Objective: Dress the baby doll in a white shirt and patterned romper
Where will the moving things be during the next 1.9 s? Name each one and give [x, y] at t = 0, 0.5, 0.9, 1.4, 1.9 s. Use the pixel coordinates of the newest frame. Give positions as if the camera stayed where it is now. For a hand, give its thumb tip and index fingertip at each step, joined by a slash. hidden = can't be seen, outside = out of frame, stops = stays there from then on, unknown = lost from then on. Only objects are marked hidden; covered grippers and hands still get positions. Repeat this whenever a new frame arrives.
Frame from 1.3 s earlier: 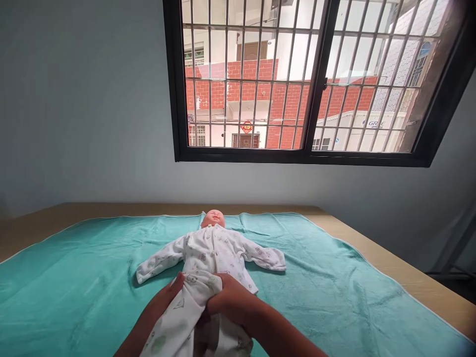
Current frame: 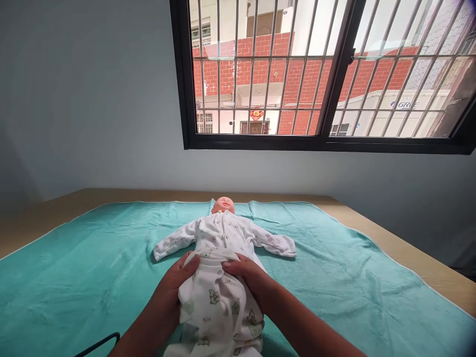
white patterned baby pants: [216, 305] [218, 315] [223, 316] [215, 312] [216, 313]
left hand: [205, 255]/[212, 251] [216, 290]/[223, 290] [221, 302]/[232, 287] [210, 266]/[219, 270] [213, 275]/[221, 272]
right hand: [226, 272]/[210, 267] [215, 272]/[211, 275] [223, 289]/[213, 284] [219, 297]/[209, 285] [224, 329]/[210, 307]

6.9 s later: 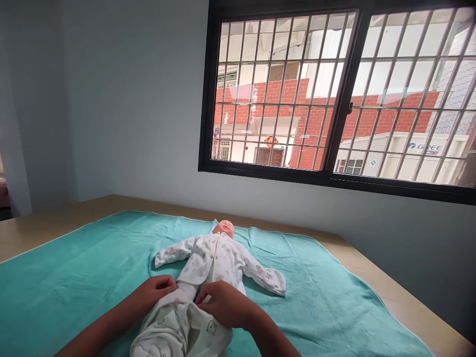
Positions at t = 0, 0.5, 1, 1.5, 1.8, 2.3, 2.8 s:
white patterned baby pants: [178, 329] [194, 310] [194, 310] [194, 310] [194, 310] [189, 305] [195, 312]
white long-sleeved baby shirt: [217, 260] [219, 255] [215, 253] [213, 247] stops
left hand: [180, 288]/[174, 294] [194, 267]/[196, 263] [171, 270]/[179, 254] [187, 263]/[188, 262] [184, 278]/[187, 270] [170, 302]/[172, 297] [162, 317]/[173, 302]
right hand: [198, 307]/[196, 309] [212, 291]/[213, 278] [258, 271]/[253, 262] [233, 287]/[231, 294] [222, 317]/[225, 319] [218, 320]/[218, 324] [221, 340]/[226, 340]

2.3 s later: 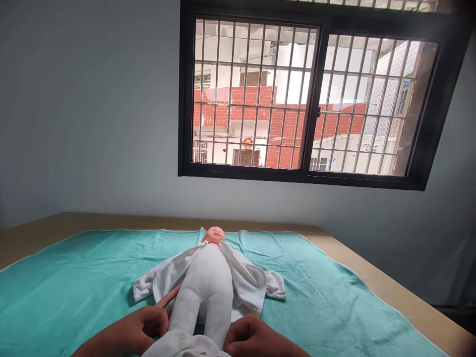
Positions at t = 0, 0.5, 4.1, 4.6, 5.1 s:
white patterned baby pants: [186, 346] [195, 353] stops
left hand: [161, 351]/[161, 343] outside/[164, 350] [201, 302]/[206, 281] [202, 301]/[206, 281] [200, 300]/[206, 288]

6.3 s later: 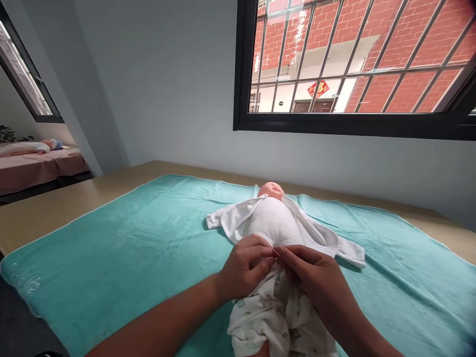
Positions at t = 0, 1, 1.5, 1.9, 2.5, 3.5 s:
left hand: [274, 259]/[283, 257] [269, 256]/[274, 269] [260, 249]/[258, 264] [261, 246]/[265, 258] [267, 251]/[276, 252] [235, 295]/[236, 297]
right hand: [276, 248]/[274, 255] [273, 253]/[278, 272] [270, 260]/[260, 251] [272, 264]/[262, 248] [273, 261]/[267, 249] outside

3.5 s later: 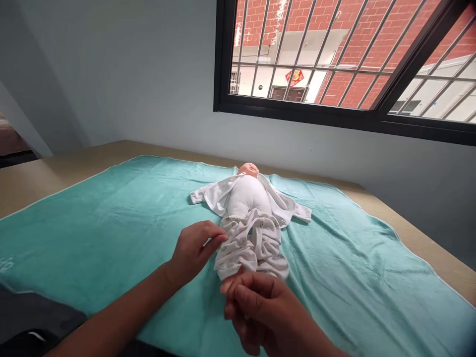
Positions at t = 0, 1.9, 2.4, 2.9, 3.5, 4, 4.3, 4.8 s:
white patterned baby pants: [251, 246] [251, 246] [251, 246] [251, 246] [251, 246] [254, 248] [257, 244] [251, 233]
right hand: [236, 283]/[231, 301] outside [283, 246]/[276, 257] [268, 211]/[265, 201] [268, 233]/[261, 226] [265, 217]/[265, 220] [271, 201]/[269, 204] [265, 195]/[265, 194]

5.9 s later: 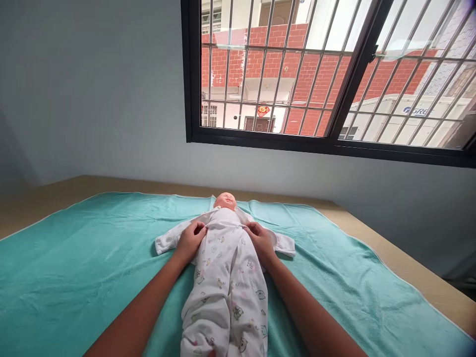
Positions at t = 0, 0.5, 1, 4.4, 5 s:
left hand: [207, 228]/[205, 231] [200, 254]/[209, 246] [209, 250]/[214, 240] [209, 219]/[211, 217] [218, 214]/[216, 218]
right hand: [244, 227]/[244, 229] [247, 253]/[247, 246] [247, 240]/[255, 245] [260, 210]/[256, 211] [242, 220]/[243, 223]

